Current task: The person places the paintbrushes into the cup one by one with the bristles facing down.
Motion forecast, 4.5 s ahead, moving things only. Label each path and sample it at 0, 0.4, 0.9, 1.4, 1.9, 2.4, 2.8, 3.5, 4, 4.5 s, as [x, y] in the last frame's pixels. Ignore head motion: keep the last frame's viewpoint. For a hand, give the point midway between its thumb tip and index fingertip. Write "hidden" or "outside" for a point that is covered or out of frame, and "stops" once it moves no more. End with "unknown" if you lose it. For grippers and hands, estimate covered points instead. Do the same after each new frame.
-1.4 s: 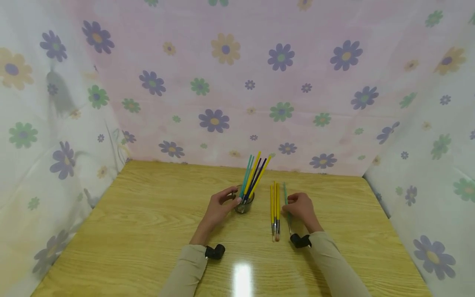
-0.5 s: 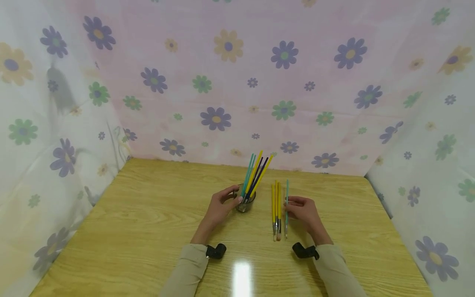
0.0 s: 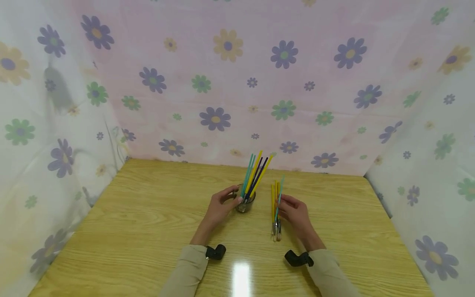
teal paintbrush: [278, 206] [276, 199] [281, 183] [272, 178] [263, 178] [259, 181] stops
right hand: [274, 199] [272, 192] [277, 181] [268, 176] [258, 178] [254, 180] [254, 183] [272, 191] [283, 200] [276, 204]

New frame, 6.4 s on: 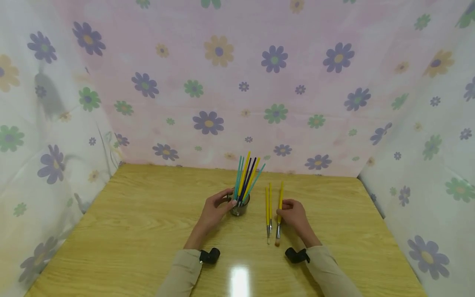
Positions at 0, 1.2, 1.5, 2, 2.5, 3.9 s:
thick yellow paintbrush: [280, 214] [274, 206] [275, 202] [280, 186] [268, 180] [256, 180]
right hand: [275, 207] [270, 202] [272, 198] [275, 184] [262, 180] [249, 181]

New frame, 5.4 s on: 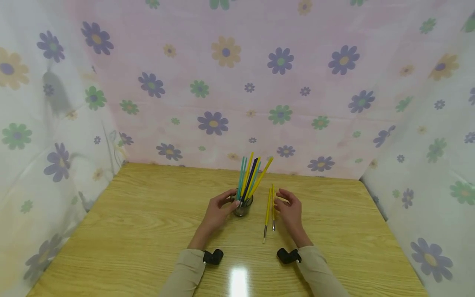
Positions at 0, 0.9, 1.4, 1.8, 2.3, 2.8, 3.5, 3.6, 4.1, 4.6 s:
short yellow paintbrush: [273, 209] [273, 209] [276, 209] [277, 210] [278, 210] [280, 210] [280, 212] [279, 212] [277, 206] [272, 197]
right hand: [272, 194] [269, 200] [270, 203] [270, 204] [270, 203] [274, 202] [276, 203] [276, 202] [275, 200] [272, 191]

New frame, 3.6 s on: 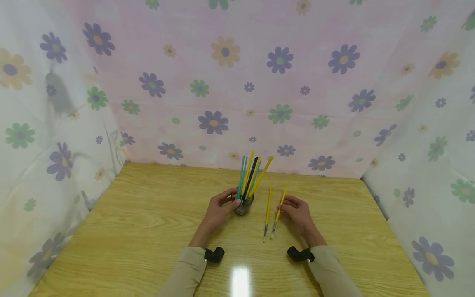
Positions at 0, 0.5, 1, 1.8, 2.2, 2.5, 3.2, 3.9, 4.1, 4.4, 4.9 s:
short yellow paintbrush: [279, 211] [277, 205] [272, 196] [265, 183] [260, 180] [256, 182] stops
right hand: [277, 201] [276, 199] [272, 190] [261, 180] [253, 180] [249, 182] [252, 186] [271, 192] [273, 195] [272, 197] [268, 200]

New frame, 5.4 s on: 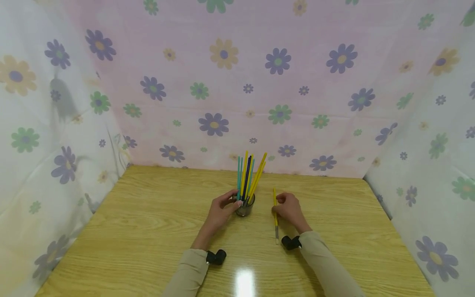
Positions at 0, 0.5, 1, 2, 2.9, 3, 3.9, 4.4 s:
yellow paintbrush with pale bristles: [275, 216] [277, 215] [279, 217] [273, 209] [276, 178] [273, 178] [261, 180] [258, 181]
right hand: [270, 204] [271, 204] [270, 206] [271, 197] [273, 175] [271, 174] [256, 179] [253, 181]

